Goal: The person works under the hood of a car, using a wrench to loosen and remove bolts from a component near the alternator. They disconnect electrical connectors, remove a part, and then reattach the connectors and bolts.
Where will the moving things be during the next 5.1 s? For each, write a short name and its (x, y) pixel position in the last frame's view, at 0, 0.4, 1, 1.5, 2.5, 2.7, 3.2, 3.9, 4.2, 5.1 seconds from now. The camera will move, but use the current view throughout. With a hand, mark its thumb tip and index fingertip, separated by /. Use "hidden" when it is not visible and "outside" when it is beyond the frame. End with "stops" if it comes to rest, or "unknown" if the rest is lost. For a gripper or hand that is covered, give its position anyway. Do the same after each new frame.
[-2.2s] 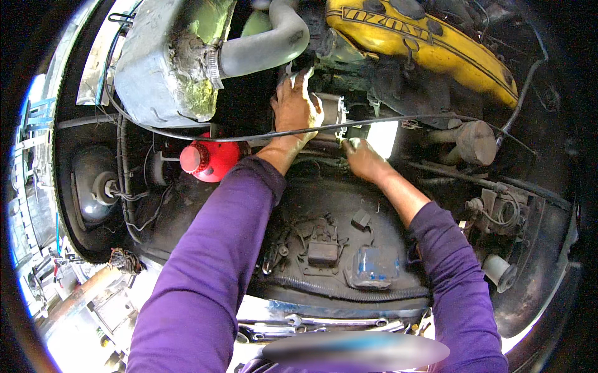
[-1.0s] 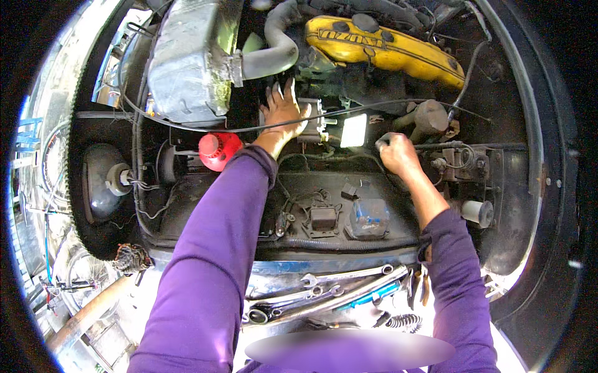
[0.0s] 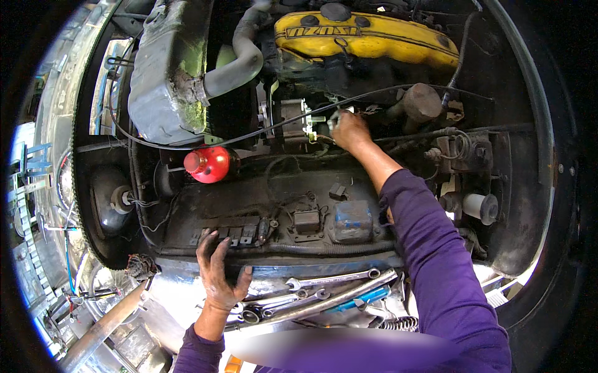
portable LED work light with black battery base: (344, 116) (344, 120) (344, 120) (346, 116) (369, 120) (375, 133) (101, 104) (122, 44) (135, 39) (135, 52)
left hand: (252, 267)/(225, 239) (248, 265)/(225, 239) (245, 263)/(225, 238) (247, 261)/(226, 235) (252, 256)/(234, 233) (256, 253)/(237, 233) (171, 171)/(96, 93) (140, 72)/(132, 34) (143, 69)/(138, 42) (130, 71)/(138, 48)
right hand: (334, 123)/(340, 120) (314, 131)/(312, 134) (309, 134)/(309, 135) (330, 129)/(334, 131) (373, 116)/(389, 112) (392, 127)/(407, 107) unknown

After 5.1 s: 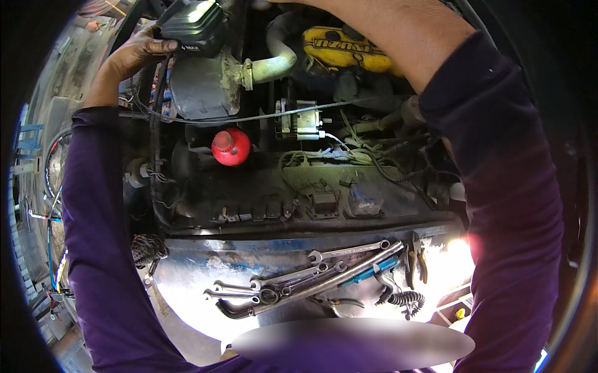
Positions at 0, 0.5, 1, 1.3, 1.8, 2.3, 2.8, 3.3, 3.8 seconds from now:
short wire leads with white connector: (336, 140) (336, 140) (327, 137) (335, 138) (343, 143) (333, 119) (337, 137) (346, 152) (346, 152)
left hand: (176, 43)/(178, 27) (269, 126)/(260, 111) (302, 152)/(297, 132) (304, 151)/(296, 133) (339, 143)/(339, 141) (336, 127)/(327, 125) (325, 138)/(319, 127) (293, 285)/(292, 274) (302, 311)/(299, 302)
right hand: outside (363, 141)/(363, 139) (329, 140)/(330, 143) (350, 143)/(355, 144) (360, 147)/(364, 144) (360, 158)/(360, 155) (383, 157)/(382, 147) (392, 291)/(395, 285) (343, 312)/(343, 303)

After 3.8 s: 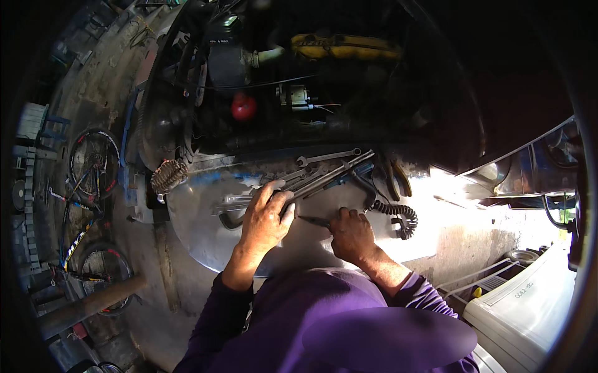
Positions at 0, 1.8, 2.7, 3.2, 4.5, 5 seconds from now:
needle-nose pliers: (322, 223) (333, 102) (330, 107) (328, 108) (341, 101) (335, 104)
left hand: (292, 205)/(288, 193) (324, 101)/(325, 104) (332, 103)/(325, 109) (331, 104)/(324, 111) (330, 104)/(324, 107) (328, 101)/(327, 103)
right hand: (336, 234)/(336, 226) (336, 111)/(340, 110) (328, 110)/(331, 120) (328, 109)/(326, 118) (343, 109)/(349, 114) (335, 110)/(340, 112)

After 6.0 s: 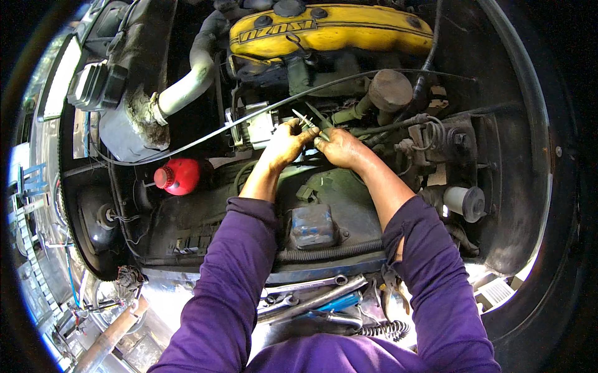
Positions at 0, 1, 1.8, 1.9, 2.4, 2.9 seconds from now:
needle-nose pliers: (316, 130) (342, 116) (321, 121) (320, 120) (314, 122) (318, 125)
short wire leads with white connector: (305, 125) (321, 137) (293, 115) stops
left hand: (315, 128)/(309, 127) (315, 143)/(310, 130) (299, 113)/(294, 119) (297, 114)/(289, 123) (308, 119)/(307, 120) (310, 124)/(304, 124)
right hand: (311, 139)/(318, 142) (344, 130)/(348, 128) (324, 135)/(332, 135) (324, 136)/(329, 131) (315, 139)/(324, 131) (310, 138)/(319, 142)

